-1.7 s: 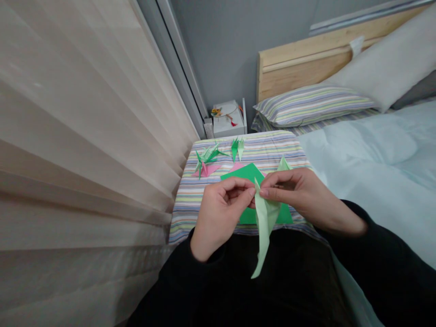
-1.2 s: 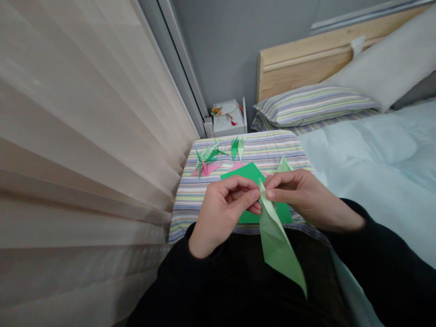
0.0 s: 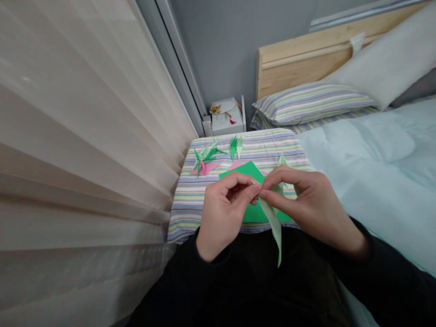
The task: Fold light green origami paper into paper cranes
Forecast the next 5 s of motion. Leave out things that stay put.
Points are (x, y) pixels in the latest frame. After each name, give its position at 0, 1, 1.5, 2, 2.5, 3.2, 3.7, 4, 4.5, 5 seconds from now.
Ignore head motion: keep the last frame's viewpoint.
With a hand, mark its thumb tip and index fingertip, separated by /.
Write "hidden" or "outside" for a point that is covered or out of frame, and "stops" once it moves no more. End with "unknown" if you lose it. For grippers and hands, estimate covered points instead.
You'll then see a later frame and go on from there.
light green origami paper: (273, 221) (271, 216) (272, 233) (288, 227) (253, 184) (241, 176) (247, 175) (246, 174) (240, 174) (241, 175)
left hand: (266, 186)/(261, 192) (265, 190)/(260, 188) (266, 192)/(259, 188) (264, 186)/(255, 182) (251, 159)/(241, 164) (245, 152)/(239, 156) (246, 161)/(246, 166) (243, 153)/(236, 167) (242, 151)/(237, 161) (244, 151)/(239, 161)
right hand: (260, 192)/(262, 198) (254, 191)/(257, 188) (256, 197)/(262, 198) (257, 193)/(269, 186) (243, 158)/(249, 162) (238, 159)/(245, 164) (236, 160)/(246, 162) (238, 154)/(244, 163) (236, 156)/(245, 164) (236, 158)/(245, 166)

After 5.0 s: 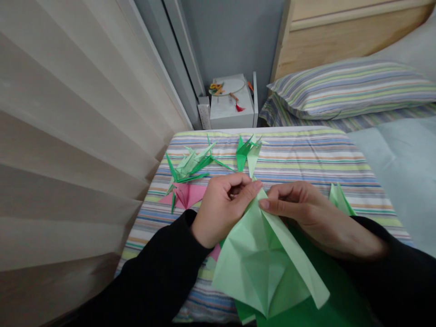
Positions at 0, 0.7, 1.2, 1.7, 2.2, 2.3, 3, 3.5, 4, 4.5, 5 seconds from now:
light green origami paper: (266, 254) (268, 253) (285, 228) (278, 237) (281, 224) (281, 229) (273, 237) (277, 235) (275, 216) (275, 200) (286, 202)
left hand: (275, 186)/(258, 201) (278, 186)/(248, 201) (300, 159)/(262, 180) (287, 166)/(266, 182) (295, 178)/(272, 180) (295, 179)/(270, 182) (293, 178)/(270, 189) (286, 172)/(266, 182) (280, 159)/(263, 174) (270, 189)/(264, 180) (254, 143)/(270, 182)
right hand: (256, 206)/(272, 219) (259, 205)/(269, 209) (284, 166)/(291, 188) (271, 183)/(284, 195) (283, 172)/(289, 188) (286, 167)/(287, 185) (276, 179)/(286, 193) (273, 179)/(282, 191) (278, 180)/(274, 186) (278, 169)/(281, 178) (278, 168)/(275, 180)

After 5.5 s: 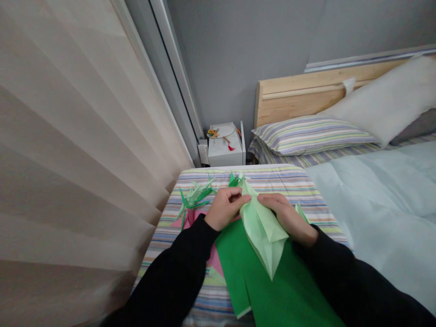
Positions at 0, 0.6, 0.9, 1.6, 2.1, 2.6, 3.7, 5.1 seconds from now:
light green origami paper: (263, 227) (256, 222) (254, 221) (252, 215) (251, 207) (254, 211) (258, 217) (261, 264)
left hand: (257, 198)/(244, 206) (251, 189)/(240, 204) (255, 192)/(247, 206) (254, 195)/(246, 202) (243, 184)/(237, 198) (245, 184)/(242, 203) (246, 187)/(237, 207) (269, 228)/(250, 232)
right hand: (254, 197)/(258, 211) (249, 205)/(254, 220) (248, 209)/(255, 220) (249, 208)/(263, 214) (263, 209)/(251, 197) (259, 207)/(247, 207) (272, 214)/(257, 222) (252, 208)/(259, 215)

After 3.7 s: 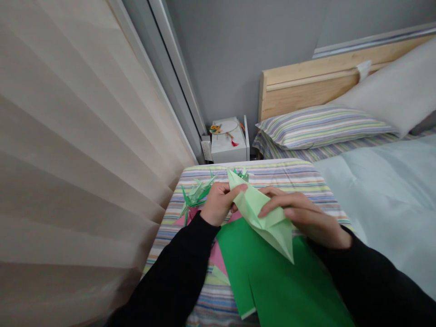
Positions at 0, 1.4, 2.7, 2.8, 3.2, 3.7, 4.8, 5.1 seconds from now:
light green origami paper: (262, 216) (265, 265) (260, 234) (268, 239) (271, 251) (262, 223) stops
left hand: (250, 185)/(240, 205) (274, 228)/(254, 231) (262, 195)/(249, 205) (261, 194)/(256, 195) (260, 210)/(257, 202) (249, 192)/(245, 194) (244, 189)/(240, 188) (239, 186)/(240, 187)
right hand: (277, 213)/(261, 221) (256, 206)/(264, 214) (256, 198)/(263, 209) (257, 198)/(266, 211) (258, 204)/(262, 210) (244, 199)/(246, 194) (247, 191)/(252, 201) (248, 191)/(254, 201)

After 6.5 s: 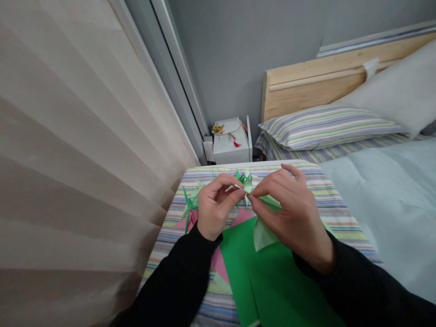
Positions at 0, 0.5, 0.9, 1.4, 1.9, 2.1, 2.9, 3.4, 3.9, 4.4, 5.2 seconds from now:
light green origami paper: (263, 230) (263, 227) (262, 228) (260, 226) (255, 220) (257, 221) (251, 210) (256, 231) (252, 230) stops
right hand: (253, 193)/(256, 202) (253, 190)/(255, 199) (254, 190)/(252, 198) (250, 193)/(246, 195) (247, 193)/(243, 191) (249, 191)/(247, 193) (252, 189)/(245, 188) (253, 187)/(249, 191) (251, 189)/(248, 194) (251, 190)/(248, 197) (250, 190)/(246, 194)

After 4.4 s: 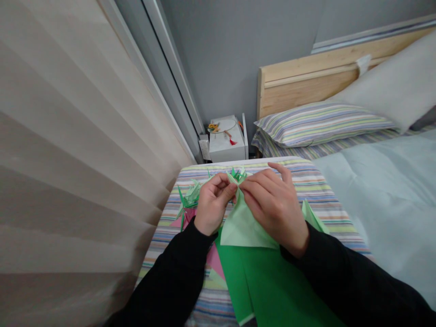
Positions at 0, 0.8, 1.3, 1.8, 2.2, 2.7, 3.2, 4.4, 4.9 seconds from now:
light green origami paper: (244, 227) (243, 228) (247, 238) (246, 235) (246, 235) (244, 233) (248, 231) (250, 229) (246, 230)

